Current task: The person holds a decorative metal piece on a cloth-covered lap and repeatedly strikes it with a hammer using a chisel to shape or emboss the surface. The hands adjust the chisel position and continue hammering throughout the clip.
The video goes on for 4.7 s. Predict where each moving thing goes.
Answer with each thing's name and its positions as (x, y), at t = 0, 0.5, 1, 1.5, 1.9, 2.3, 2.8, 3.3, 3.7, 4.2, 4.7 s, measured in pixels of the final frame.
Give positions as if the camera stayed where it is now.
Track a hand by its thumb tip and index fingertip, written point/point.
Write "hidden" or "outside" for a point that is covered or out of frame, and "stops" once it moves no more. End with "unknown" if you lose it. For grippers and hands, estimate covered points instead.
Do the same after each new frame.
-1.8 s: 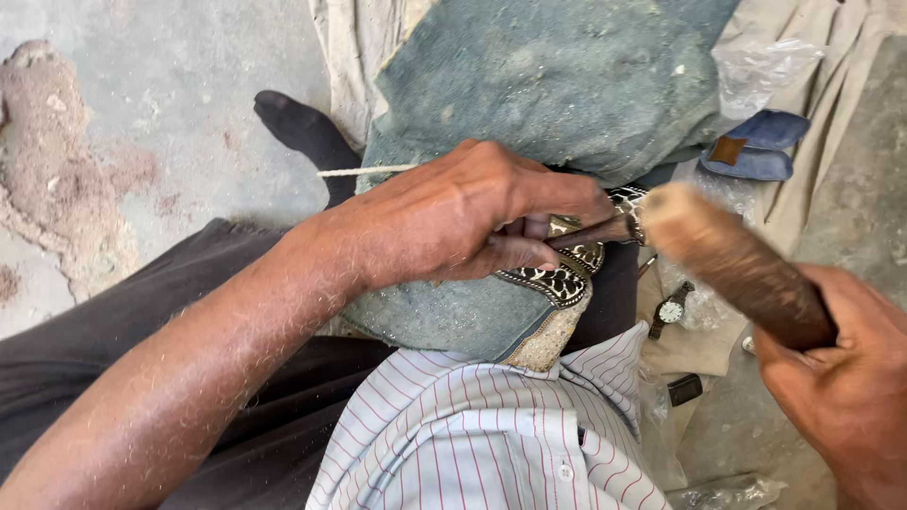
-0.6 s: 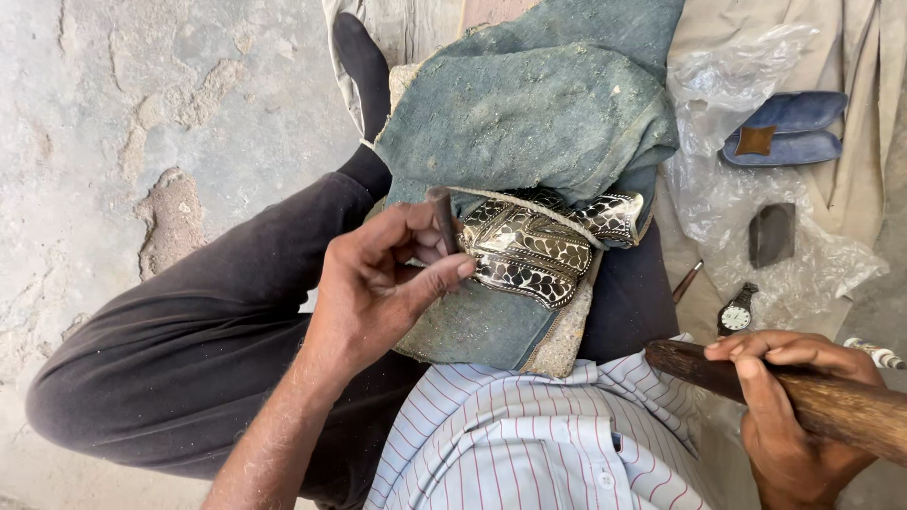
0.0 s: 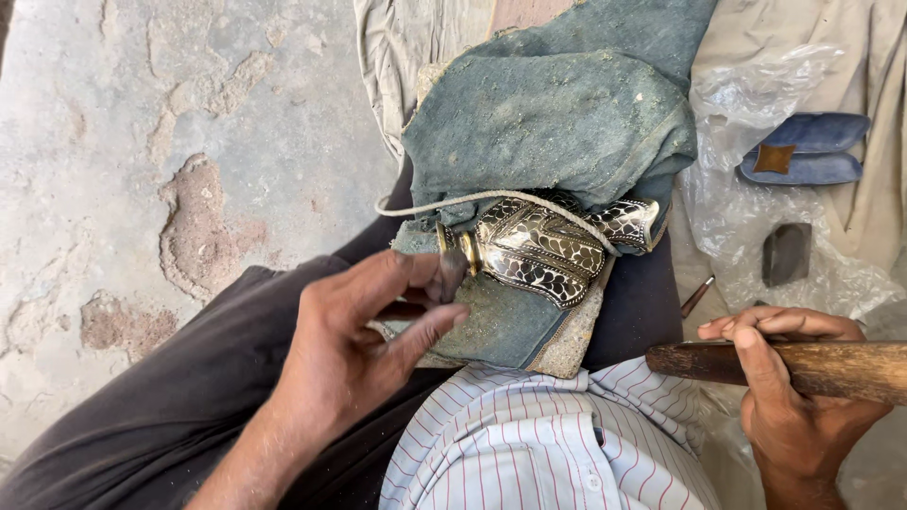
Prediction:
small metal chisel: (449, 279) (444, 237) (517, 227) (570, 249) (562, 251) (554, 244) stops
wooden mallet stick: (815, 368) (751, 359) (821, 355) (865, 296) (847, 233) (754, 226) (780, 209) (845, 251) (739, 223) (742, 235) (737, 223)
left hand: (465, 318)/(454, 275) (468, 264)/(457, 224) (526, 258)/(536, 207) (570, 276)/(596, 218) (558, 279)/(576, 223) (560, 272)/(580, 213) (558, 270)/(571, 214) (555, 265)/(571, 207) (552, 267)/(572, 207) (553, 266)/(567, 208) (547, 272)/(562, 216)
right hand: (747, 326)/(774, 340) (690, 305)/(714, 305) (704, 361)/(727, 345) (783, 311)/(799, 298) (795, 308)/(795, 279) (790, 292)/(783, 263) (784, 276)/(784, 239) (794, 276)/(790, 238) (787, 278)/(788, 249) (815, 291)/(797, 259) (810, 281)/(769, 234)

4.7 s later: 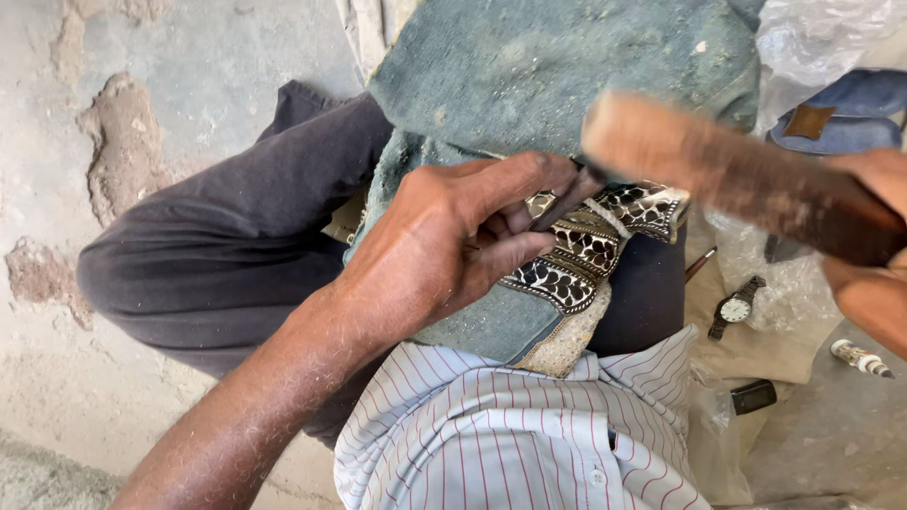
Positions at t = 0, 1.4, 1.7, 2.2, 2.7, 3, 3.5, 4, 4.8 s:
small metal chisel: (551, 215) (606, 243) (605, 241) (609, 243) (618, 243) (617, 245) (616, 249) (635, 247) (635, 263)
wooden mallet stick: (758, 187) (788, 249) (842, 217) (805, 235) outside (797, 259) outside (850, 238) (788, 290)
left hand: (548, 251)/(573, 183) (604, 272)/(634, 207) (594, 280)/(623, 211) (604, 277)/(646, 205) (604, 279)/(648, 213) (604, 279)/(649, 206) (600, 284)/(647, 216) (622, 284)/(662, 225) (615, 301)/(681, 235)
right hand: (826, 257)/(792, 202) (829, 315)/(811, 258) (840, 314)/(839, 272) (844, 312)/(828, 270) (828, 284)/(854, 242) (824, 317)/(816, 263) (825, 293)/(862, 259) (802, 321)/(821, 311) (785, 355)/(790, 309)

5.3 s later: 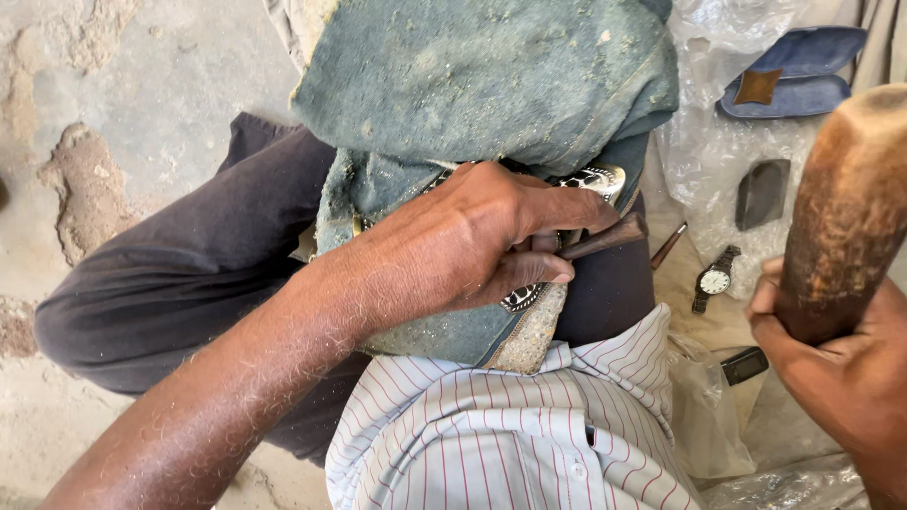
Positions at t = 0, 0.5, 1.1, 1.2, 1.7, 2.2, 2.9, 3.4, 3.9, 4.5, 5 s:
small metal chisel: (584, 246) (578, 253) (577, 240) (577, 230) (559, 208) (580, 243) (575, 217) (147, 162) (408, 218) (497, 210) (512, 215)
wooden mallet stick: (842, 227) (765, 251) (750, 230) (870, 250) (859, 253) (786, 225) outside (714, 200) (736, 188) (879, 184) (798, 113)
left hand: (576, 285)/(627, 212) (573, 288)/(620, 220) (565, 279)/(599, 216) (561, 271)/(600, 204) (568, 249)/(577, 195) (572, 278)/(614, 210) (566, 266)/(564, 218) (192, 173)/(171, 174) (431, 258)/(430, 213) (512, 243)/(494, 198) (520, 253)/(516, 182)
right hand: (765, 316)/(777, 277) (774, 315)/(788, 276) (774, 289)/(773, 238) (797, 250)/(850, 197) (763, 282)/(790, 263) (742, 305)/(767, 266) (836, 226)/(874, 200) (660, 242)/(674, 223) (675, 247)/(697, 204) (790, 254)/(801, 213) (815, 230)/(814, 164)

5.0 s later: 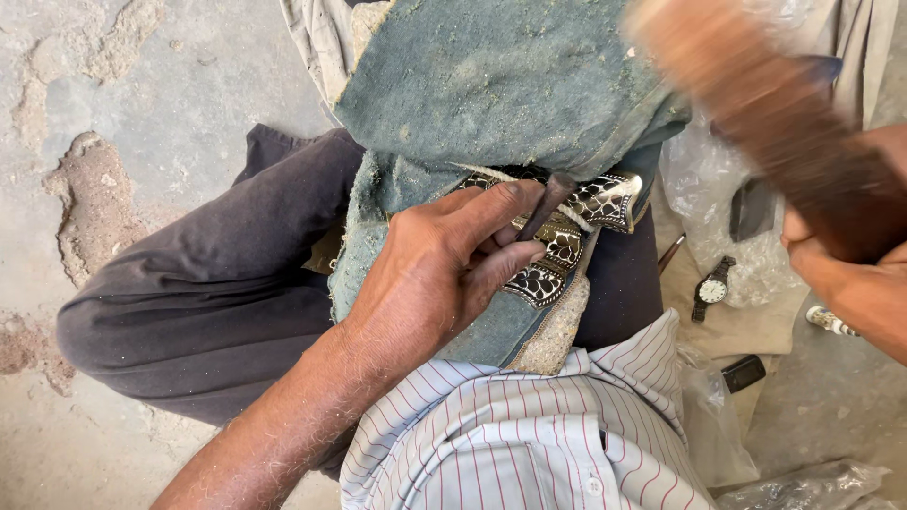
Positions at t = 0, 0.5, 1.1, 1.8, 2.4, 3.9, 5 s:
small metal chisel: (534, 222) (542, 230) (554, 234) (559, 238) (563, 242) (471, 219) (492, 226)
wooden mallet stick: (787, 135) (797, 155) (874, 179) (869, 206) (864, 233) (661, 117) (704, 93)
left hand: (542, 259)/(539, 191) (545, 264)/(552, 197) (554, 273)/(579, 201) (556, 273)/(587, 205) (560, 278)/(598, 209) (500, 235)/(466, 190) (514, 252)/(487, 189)
right hand: (806, 241)/(803, 180) (805, 273)/(780, 222) (781, 262)/(783, 251) (780, 293)/(788, 282) (767, 289)/(785, 254) (746, 141)/(730, 117) (736, 143)/(710, 131)

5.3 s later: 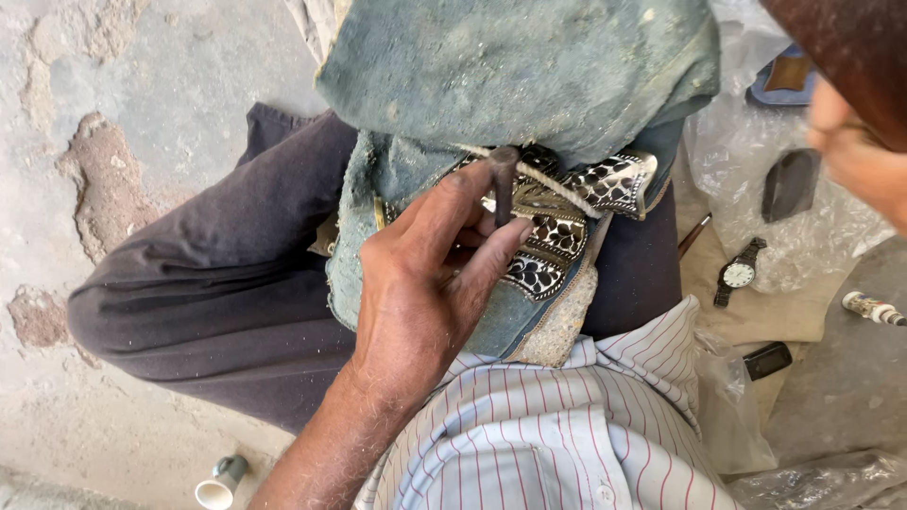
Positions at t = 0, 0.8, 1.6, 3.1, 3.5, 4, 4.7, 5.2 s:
small metal chisel: (503, 205) (519, 207) (527, 208) (541, 210) (545, 213) (186, 217) (281, 227) (459, 176)
wooden mallet stick: (857, 50) (858, 61) hidden (833, 83) (797, 87) (906, 309) (880, 348) (839, 308)
left hand: (525, 237)/(498, 166) (533, 243)/(515, 170) (541, 242)/(533, 168) (551, 243)/(552, 174) (551, 244)/(552, 177) (221, 222)/(198, 222) (314, 244)/(300, 208) (469, 217)/(474, 174)

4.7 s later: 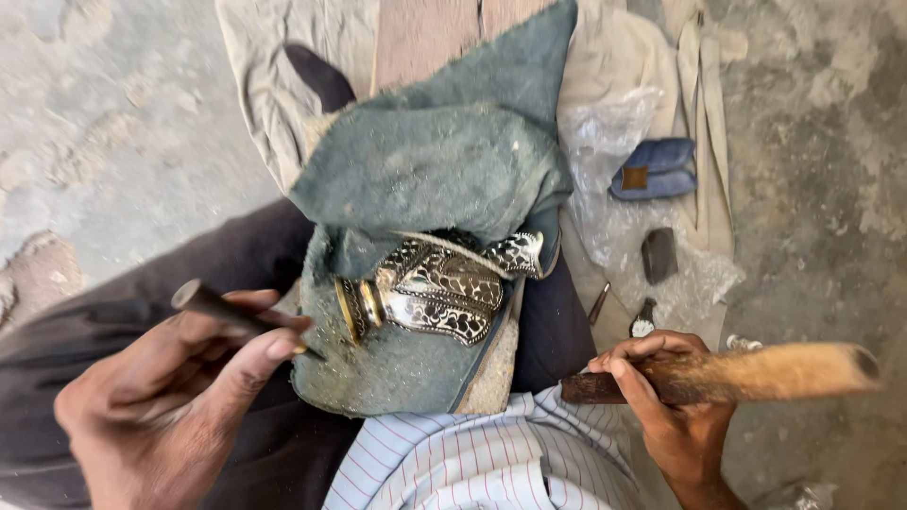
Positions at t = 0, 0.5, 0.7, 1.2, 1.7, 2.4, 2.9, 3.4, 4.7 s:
small metal chisel: (248, 322) (396, 272) (429, 278) (466, 289) (490, 309) (496, 325) (499, 331) (509, 339) (516, 350)
wooden mallet stick: (726, 377) (695, 352) (684, 264) (735, 351) (734, 339) (808, 424) (723, 415) (826, 441) (839, 469)
left hand: (276, 333)/(265, 306) (405, 303)/(407, 270) (433, 307)/(444, 257) (468, 324)/(498, 273) (479, 342)/(523, 289) (483, 362)/(538, 308) (485, 367)/(554, 318) (493, 372)/(546, 338) (489, 372)/(552, 347)
right hand: (622, 364)/(639, 348) (606, 365)/(612, 353) (633, 329)/(638, 305) (678, 412)/(682, 371) (686, 424)/(707, 393) (691, 439)/(717, 418) (705, 475)/(719, 448) (693, 455)/(763, 432) (695, 446)/(725, 436)

